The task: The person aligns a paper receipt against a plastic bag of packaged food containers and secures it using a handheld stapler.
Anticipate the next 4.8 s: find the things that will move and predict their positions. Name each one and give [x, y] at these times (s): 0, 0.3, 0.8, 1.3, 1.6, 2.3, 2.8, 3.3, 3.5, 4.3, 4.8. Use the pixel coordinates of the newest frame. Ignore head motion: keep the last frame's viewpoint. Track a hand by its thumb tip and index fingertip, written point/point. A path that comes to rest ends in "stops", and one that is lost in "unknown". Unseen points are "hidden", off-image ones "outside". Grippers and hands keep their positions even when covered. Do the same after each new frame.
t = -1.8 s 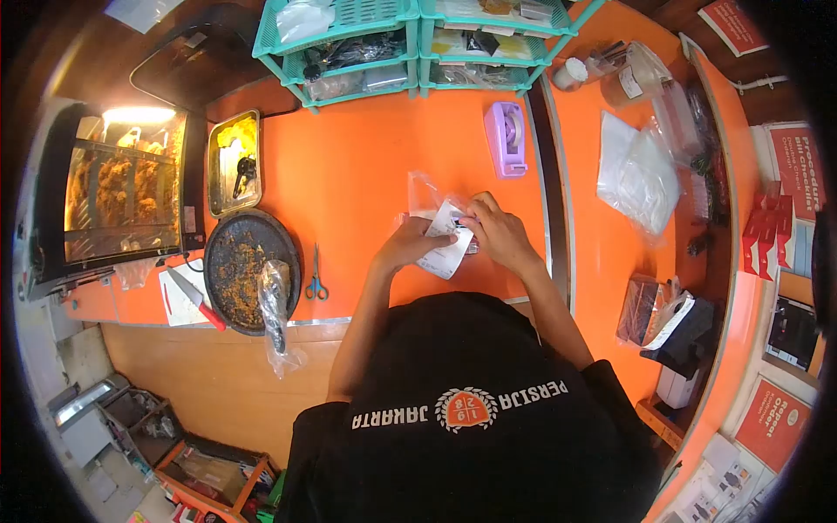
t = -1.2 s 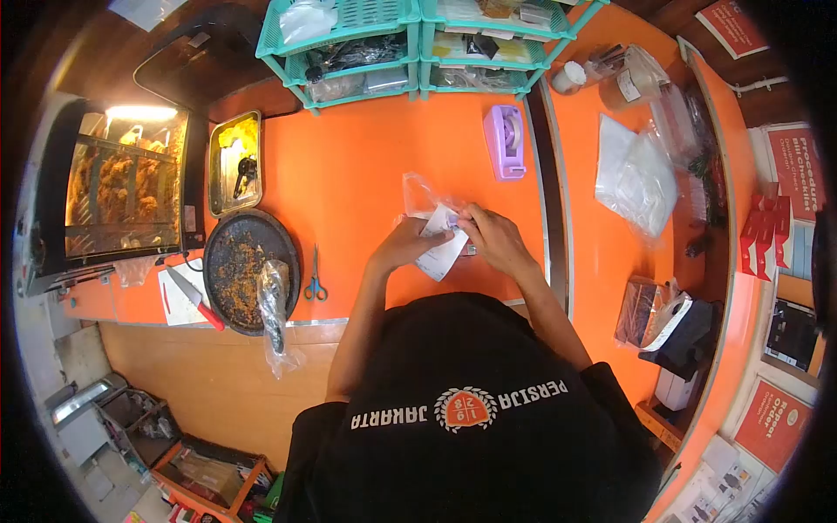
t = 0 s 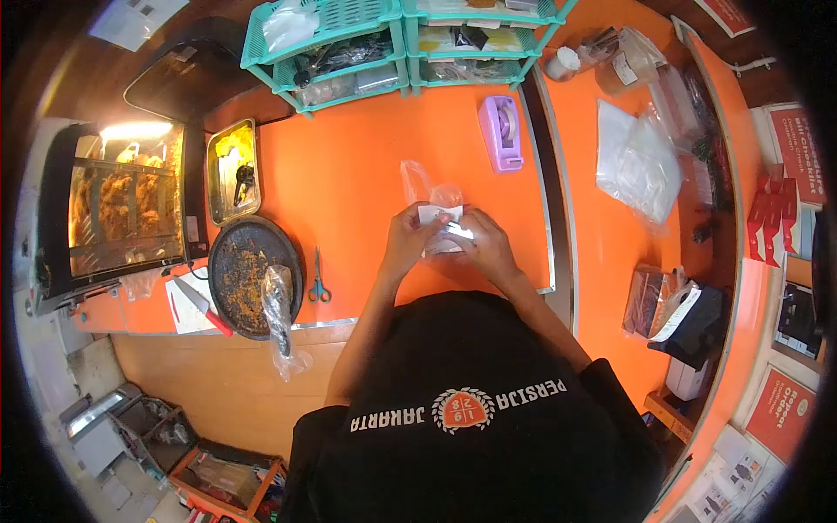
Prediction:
left hand: [442, 212]/[442, 212] [443, 214]/[446, 214] [435, 211]/[439, 212] [451, 228]/[453, 224] [454, 230]/[457, 227] [448, 217]/[448, 222] [441, 213]/[440, 226] [449, 226]/[449, 228] [449, 228]/[450, 227] [438, 213]/[445, 220] [451, 231]/[453, 229]
right hand: [450, 237]/[461, 224] [453, 239]/[464, 227] [456, 235]/[470, 229] [469, 216]/[468, 221] [455, 223]/[465, 221] [466, 224]/[469, 207] [462, 225]/[464, 209] [449, 226]/[449, 222] [450, 228]/[451, 224] [451, 238]/[460, 220] [451, 240]/[456, 220]

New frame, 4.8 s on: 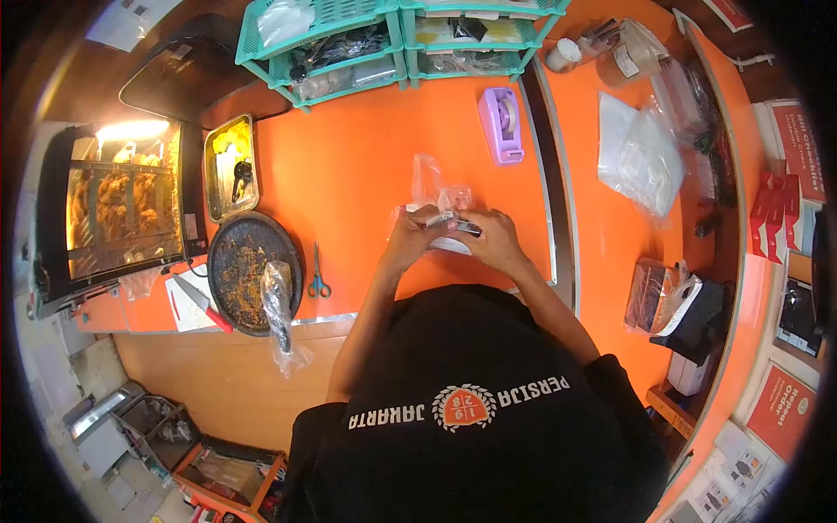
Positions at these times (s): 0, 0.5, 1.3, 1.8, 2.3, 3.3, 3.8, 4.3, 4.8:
small purple stapler: [464, 228] [456, 232] [452, 226] [453, 225] [449, 228] [460, 232] [464, 233] [471, 232] [514, 227]
left hand: [450, 224]/[452, 223] [427, 220]/[440, 213] [434, 232]/[435, 225] [434, 241]/[436, 231] [439, 233]/[437, 220] [449, 227]/[449, 217] [452, 236]/[448, 219] [455, 236]/[452, 224] [449, 222]/[445, 215]
right hand: [451, 233]/[455, 214] [448, 241]/[453, 209] [451, 229]/[457, 224] [454, 230]/[458, 223] [453, 230]/[458, 223] [468, 214]/[455, 228] [456, 243]/[457, 241] [471, 238]/[486, 247] [511, 233]/[522, 243]

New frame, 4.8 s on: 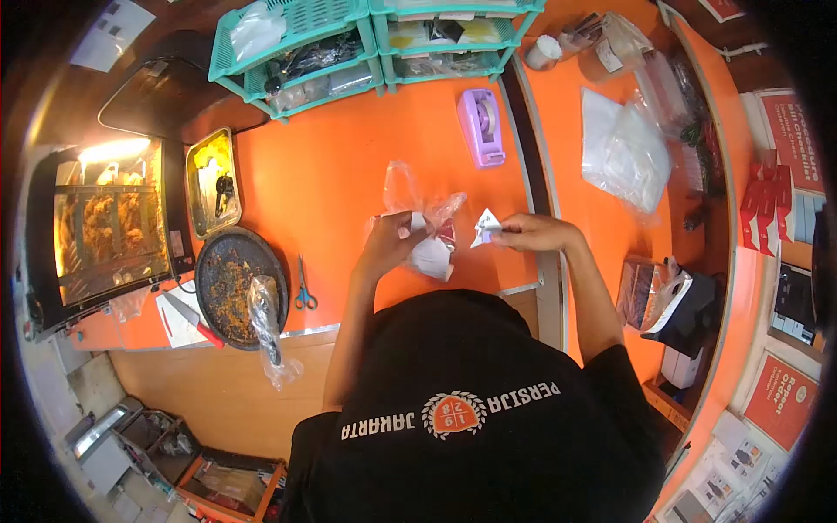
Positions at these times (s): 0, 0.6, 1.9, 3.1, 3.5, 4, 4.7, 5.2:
white paper receipt: [429, 252] [465, 259] [438, 294] [427, 275] [356, 251] [335, 239] [319, 236] [329, 244]
small purple stapler: [494, 234] [506, 269] [574, 311] [558, 323] [491, 336] [479, 333] [492, 299] [468, 298]
small torn receipt corner: [485, 226] [496, 262] hidden hidden [340, 234] hidden hidden [302, 223]
left hand: [428, 233]/[424, 225] [482, 275]/[472, 261] [435, 291]/[434, 286] [442, 295]/[434, 276] [352, 245]/[353, 236] [329, 226]/[306, 198] [317, 234]/[302, 211] [435, 292]/[441, 289]
right hand: [492, 242]/[504, 250] [505, 300]/[479, 272] [620, 319]/[548, 331] [570, 316]/[546, 332] [503, 327]/[481, 337] [499, 325]/[478, 312] [503, 285]/[487, 288] [459, 297]/[471, 294]

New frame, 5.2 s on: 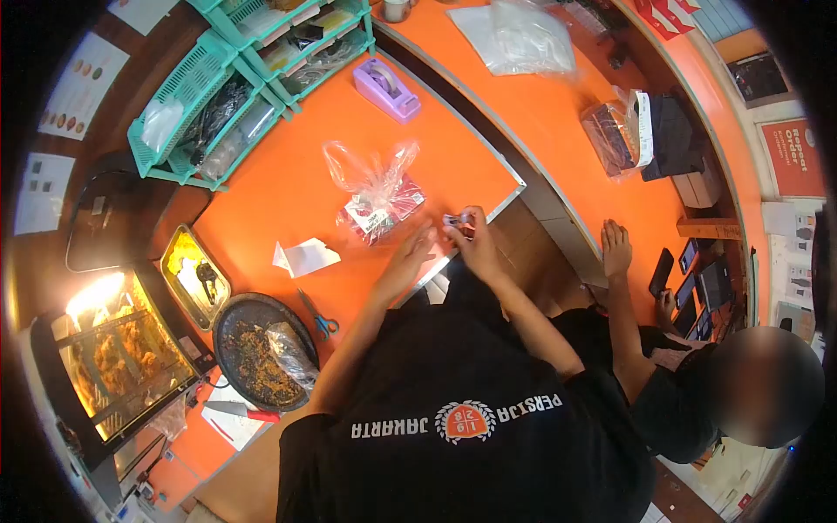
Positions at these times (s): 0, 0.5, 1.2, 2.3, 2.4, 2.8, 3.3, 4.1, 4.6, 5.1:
small purple stapler: [459, 222] [446, 243] [424, 260] [448, 264] [444, 264] [351, 273] [375, 280] [371, 278] [419, 255] [465, 253]
left hand: [425, 234]/[431, 231] [428, 221]/[448, 241] [402, 216]/[418, 245] [434, 275]/[426, 291] [427, 276]/[419, 290] [350, 281]/[351, 300] [370, 285]/[367, 304] [368, 284]/[368, 304] [418, 268]/[406, 278] [462, 265]/[446, 273]
right hand: [449, 226]/[459, 217] [433, 249]/[444, 238] [437, 268]/[449, 266] [460, 265]/[461, 258] [459, 263]/[460, 256] [423, 296]/[413, 267] [480, 196]/[485, 165] [507, 175]/[526, 169] [522, 224]/[524, 221] [495, 239]/[483, 223]

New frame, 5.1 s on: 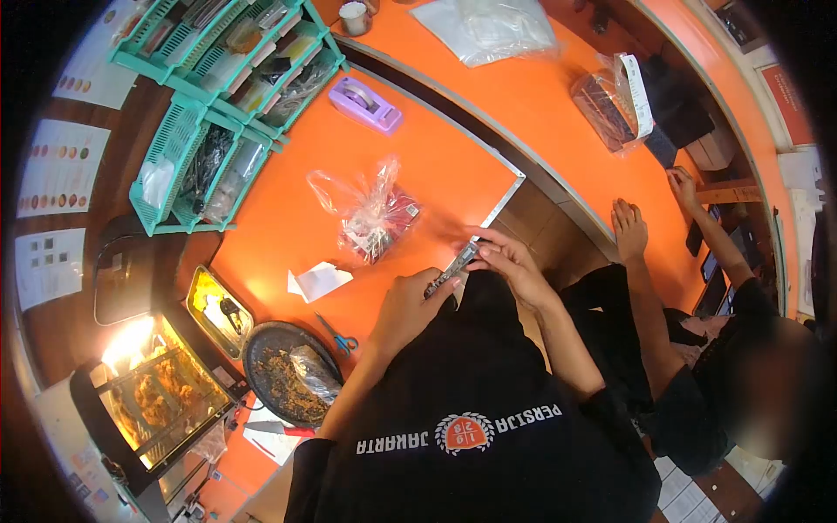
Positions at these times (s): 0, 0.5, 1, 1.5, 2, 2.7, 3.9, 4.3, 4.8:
white paper receipt: [323, 281] [323, 281] [323, 281] [323, 281] [364, 280] [427, 227] [357, 218] [358, 208] [355, 225]
small purple stapler: [452, 267] [442, 284] [436, 293] [460, 270] [434, 270] [459, 221] [380, 200] [374, 192] [378, 206]
left hand: [451, 280]/[439, 289] [410, 264]/[448, 271] [406, 264]/[445, 267] [308, 298]/[288, 301] [356, 312]/[350, 304] [381, 199]/[369, 183] [349, 198]/[354, 196] [353, 193]/[360, 193] [283, 280]/[273, 282]
right hand: [480, 249]/[468, 233] [452, 280]/[446, 261] [438, 306]/[431, 276] [449, 277]/[451, 257] [414, 267]/[423, 274] [431, 227]/[454, 226] [366, 214]/[371, 189] [360, 208]/[364, 193] [359, 229]/[367, 212]

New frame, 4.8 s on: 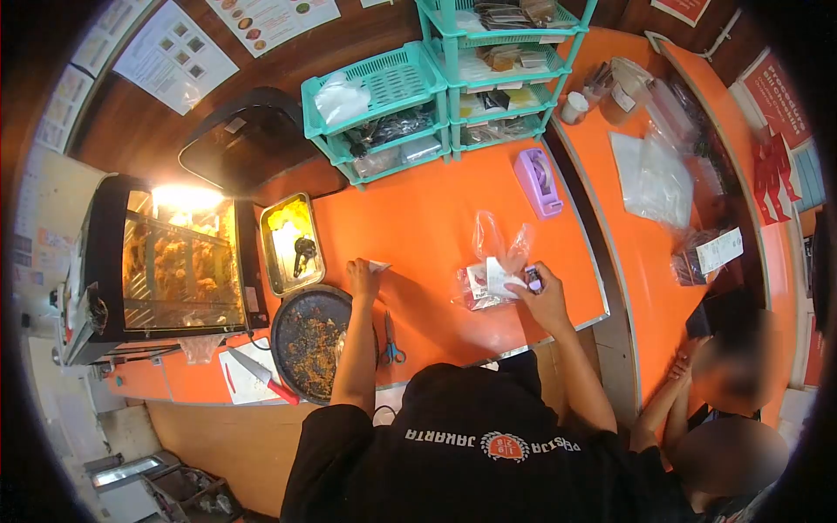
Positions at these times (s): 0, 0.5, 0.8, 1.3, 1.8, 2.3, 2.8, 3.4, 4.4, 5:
white paper receipt: [502, 278] [475, 336] [469, 339] [492, 338] [491, 347] [510, 354] [535, 345] [508, 325] [519, 320] [519, 315]
small purple stapler: [534, 280] [497, 325] [487, 326] [522, 335] [521, 337] [529, 334] [561, 340] [529, 307] [531, 299] [533, 298]
clear plastic bag with red food box: [488, 282] [488, 282] [488, 282] [488, 282] [488, 282] [488, 282] [460, 264] [418, 260] stops
small torn receipt corner: [378, 267] [424, 253] [423, 243] [432, 263] [490, 316] [512, 335] [517, 278] [521, 297] [530, 284] [529, 280]
left hand: [378, 266]/[368, 261] [413, 284]/[407, 279] [424, 253]/[413, 240] [431, 270]/[426, 260] [489, 319]/[496, 317] [512, 332]/[516, 329] [515, 273]/[522, 258] [516, 296]/[518, 292] [511, 282]/[519, 284] [504, 288]/[515, 284]
right hand: [508, 286]/[522, 278] [483, 340]/[493, 321] [470, 337]/[483, 320] [499, 344]/[510, 334] [501, 351]/[512, 331] [514, 342]/[530, 330] [541, 342]/[555, 333] [515, 312]/[535, 299] [521, 305]/[538, 286] [528, 302]/[537, 288]

